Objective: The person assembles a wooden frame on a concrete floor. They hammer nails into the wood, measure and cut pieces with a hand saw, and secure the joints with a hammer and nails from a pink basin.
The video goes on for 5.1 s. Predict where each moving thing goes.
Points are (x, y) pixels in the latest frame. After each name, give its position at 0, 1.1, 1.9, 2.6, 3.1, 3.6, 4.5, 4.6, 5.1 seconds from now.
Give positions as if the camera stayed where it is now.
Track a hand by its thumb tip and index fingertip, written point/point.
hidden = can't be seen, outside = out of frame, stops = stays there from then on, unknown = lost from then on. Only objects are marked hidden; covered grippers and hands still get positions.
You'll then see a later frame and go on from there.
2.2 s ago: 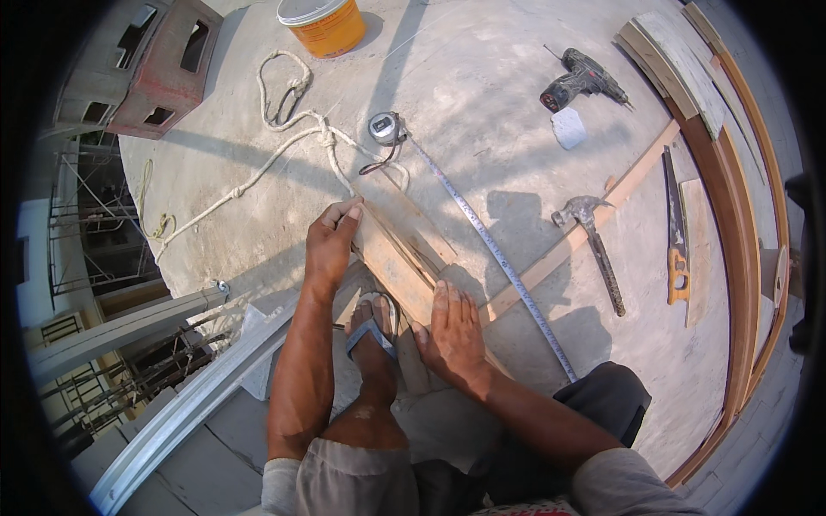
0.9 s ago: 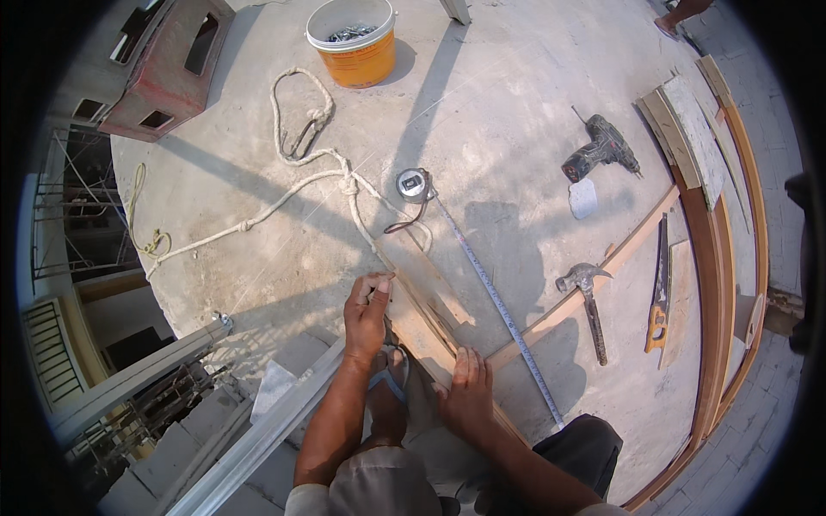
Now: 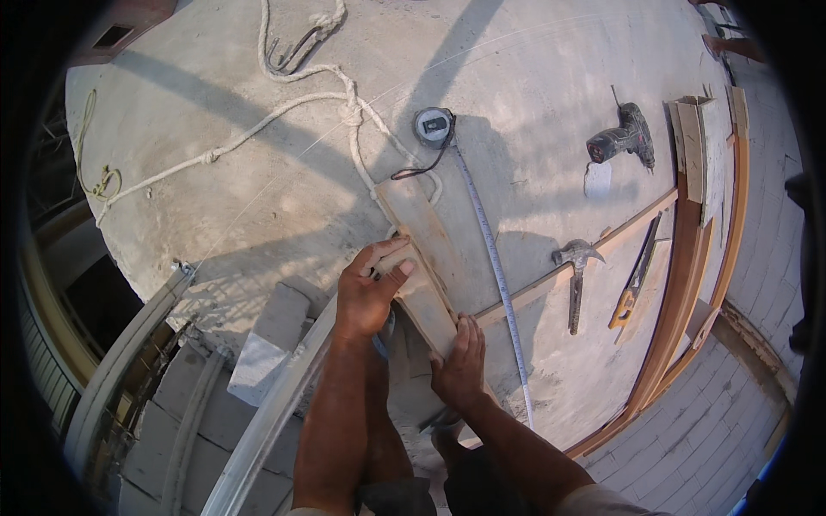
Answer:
short wooden block: (423, 294) (418, 295) (419, 299) (420, 297) (418, 297) (410, 289) (396, 275) (395, 274) (402, 270)
left hand: (410, 264)/(403, 242) (399, 254)/(394, 237) (402, 255)/(397, 235) (402, 253)/(397, 235) (402, 255)/(397, 235) (412, 275)/(360, 254) (435, 297)/(393, 284) (433, 298)/(391, 281) (437, 289)/(386, 267)
right hand: (431, 357)/(461, 320) (424, 351)/(456, 316) (427, 352)/(459, 319) (426, 351)/(457, 318) (426, 353)/(457, 319) (426, 349)/(456, 317) (418, 339)/(448, 305) (415, 341)/(447, 305) (418, 331)/(446, 296)

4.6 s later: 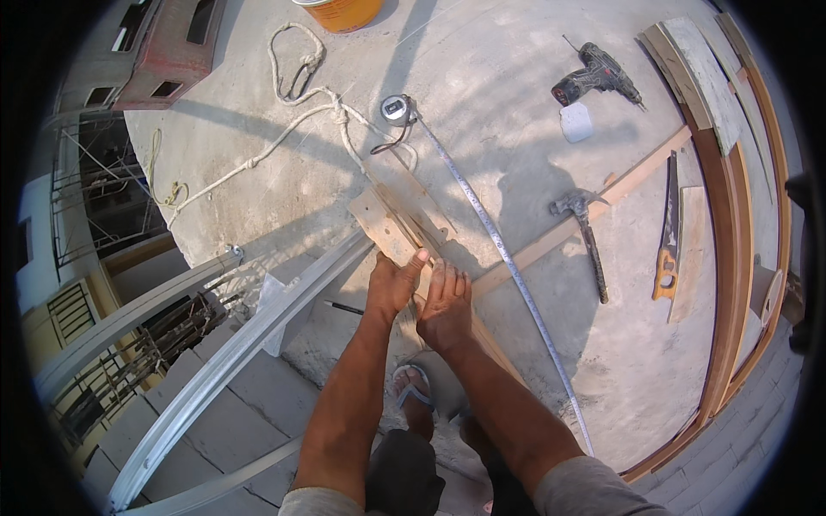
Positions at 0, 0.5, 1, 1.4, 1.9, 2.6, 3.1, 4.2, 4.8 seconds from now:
pink bucket of nails: hidden hidden hidden (556, 506) (523, 487) (679, 401) (565, 157) (553, 157) (553, 157)
left hand: (423, 252)/(397, 250) (423, 241)/(384, 231) (410, 221)/(367, 228) (391, 195)/(345, 208) (391, 205)/(351, 217) (411, 221)/(368, 226) (417, 235)/(371, 234) (424, 250)/(368, 248) (415, 243)/(367, 239)
right hand: (415, 299)/(440, 261) (419, 290)/(439, 254) (432, 307)/(451, 266) (601, 451)/(609, 446) (520, 490)/(521, 491) (655, 428)/(661, 418) (570, 237)/(567, 219) (551, 140)/(538, 128) (563, 185)/(563, 182)

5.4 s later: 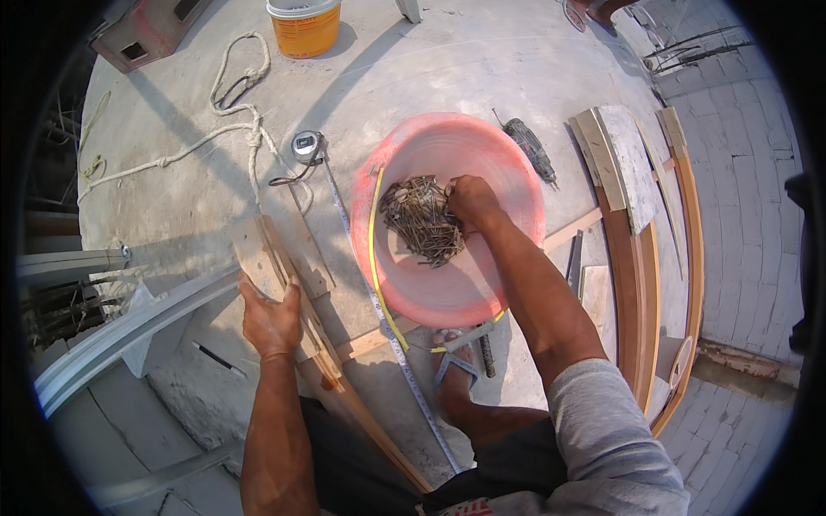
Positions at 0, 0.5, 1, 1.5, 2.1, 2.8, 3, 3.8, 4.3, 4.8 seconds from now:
claw hammer: (485, 351) (485, 351) (485, 351) (485, 351) (485, 351) hidden hidden (490, 315) (623, 325) (274, 323)
short wooden block: (267, 271) (271, 272) (274, 267) (273, 264) (273, 251) (269, 244) (268, 250) (265, 270) (270, 266) (284, 270)
steel nail: hidden hidden (468, 196) (265, 287) hidden hidden hidden (258, 284) stops
left hand: (294, 283)/(244, 272) (301, 281)/(245, 269) (302, 281)/(253, 271) (303, 278)/(252, 270) (313, 281)/(267, 268) (303, 289)/(286, 288) (301, 287)/(271, 278) (291, 277)/(246, 271) (298, 277)/(253, 273) (307, 279)/(259, 265)
right hand: (453, 197)/(455, 197) (434, 210)/(450, 202) (477, 200)/(469, 194) (281, 279)/(281, 264) (280, 287)/(282, 280) (268, 299)/(269, 285) (247, 292)/(246, 261) (485, 324)/(492, 314) (583, 334)/(588, 335) (311, 368)/(329, 344)

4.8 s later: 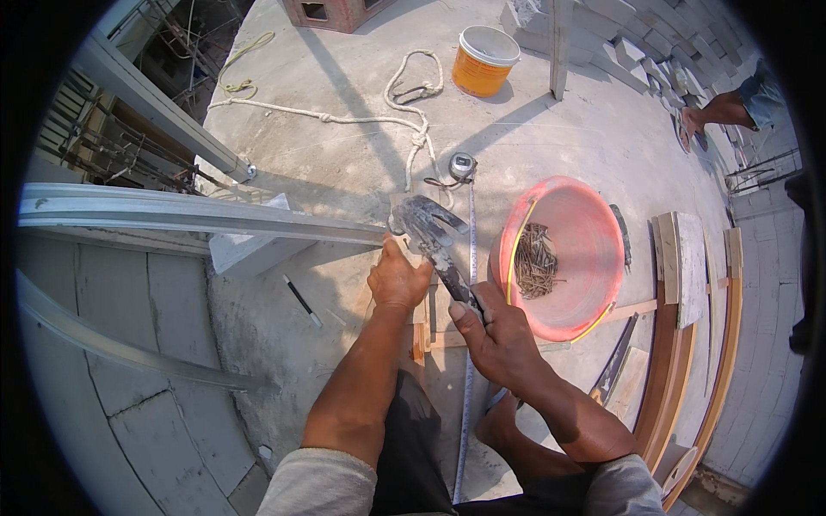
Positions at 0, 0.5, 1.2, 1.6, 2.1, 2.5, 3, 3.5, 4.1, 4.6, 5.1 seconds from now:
claw hammer: (445, 264) (454, 250) (439, 274) (504, 243) (595, 241) (474, 251) (458, 255) (490, 279) (521, 237) (474, 247) (440, 278)
left hand: (426, 266)/(386, 239) (430, 264)/(388, 239) (430, 271)/(390, 247) (431, 266)/(390, 240) (431, 263)/(388, 236) (431, 263)/(389, 236) (431, 259)/(387, 231) (438, 282)/(382, 254) (435, 285)/(399, 272) stops
right hand: (453, 311)/(465, 304) (457, 300)/(471, 287) (450, 303)/(468, 294) (463, 316)/(479, 283) (503, 308)/(510, 290) (471, 298)/(489, 289) (458, 308)/(476, 303) (477, 327)/(480, 324) (526, 306)/(496, 310) (477, 293)/(474, 299) (448, 309)/(461, 309)

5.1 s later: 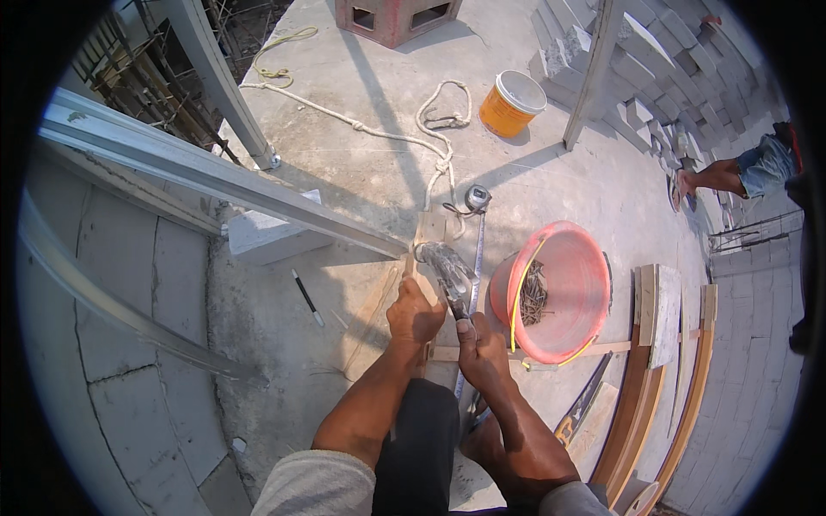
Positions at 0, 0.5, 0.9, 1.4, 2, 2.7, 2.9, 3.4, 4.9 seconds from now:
claw hammer: (456, 294) (479, 288) (571, 260) (523, 256) (489, 296) (539, 402) (532, 407) (545, 400) (545, 400)
left hand: (442, 305)/(406, 280) (442, 303)/(412, 289) (443, 302)/(410, 289) (443, 302)/(411, 289) (441, 304)/(409, 288) (433, 298)/(402, 282) (429, 296)/(398, 278) stops
right hand: (461, 323)/(469, 325) (476, 319)/(473, 322) (557, 320)/(526, 313) (522, 311)/(506, 317) (473, 325)/(477, 318) (537, 423)/(548, 426) (527, 430)/(534, 429) (615, 325)/(617, 320) (543, 292)/(541, 289)

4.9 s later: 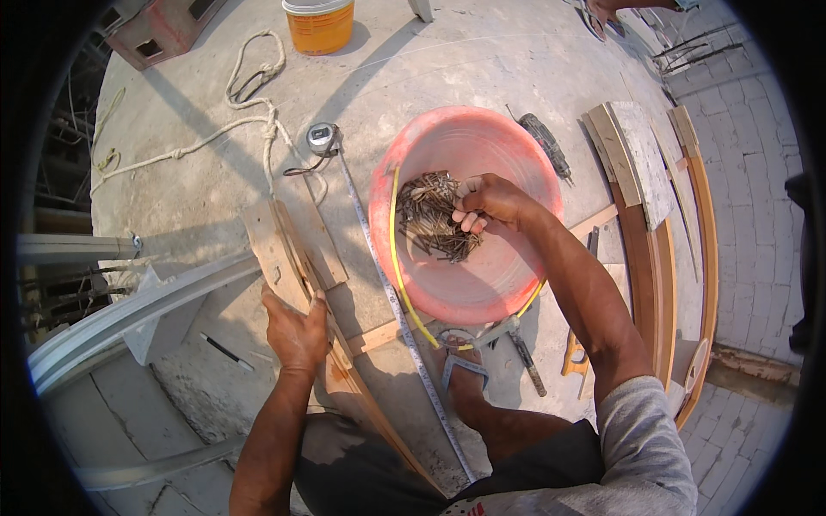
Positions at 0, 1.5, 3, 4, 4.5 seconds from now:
claw hammer: (520, 348) (520, 348) (399, 370) (355, 351) (337, 344)
short wooden block: (279, 258) (286, 278) (286, 278) (286, 278) (298, 262)
steel nail: (462, 204) (261, 323) (295, 310) (297, 311) hidden
left hand: (319, 297)/(269, 282) (270, 325)/(270, 314) (302, 310)/(303, 299) (309, 316)/(295, 295) (340, 325)/(309, 319)
right hand: (461, 206)/(458, 203) (413, 434)/(408, 411) (424, 400)/(431, 397) (386, 377)/(400, 378) (364, 363)/(376, 350)

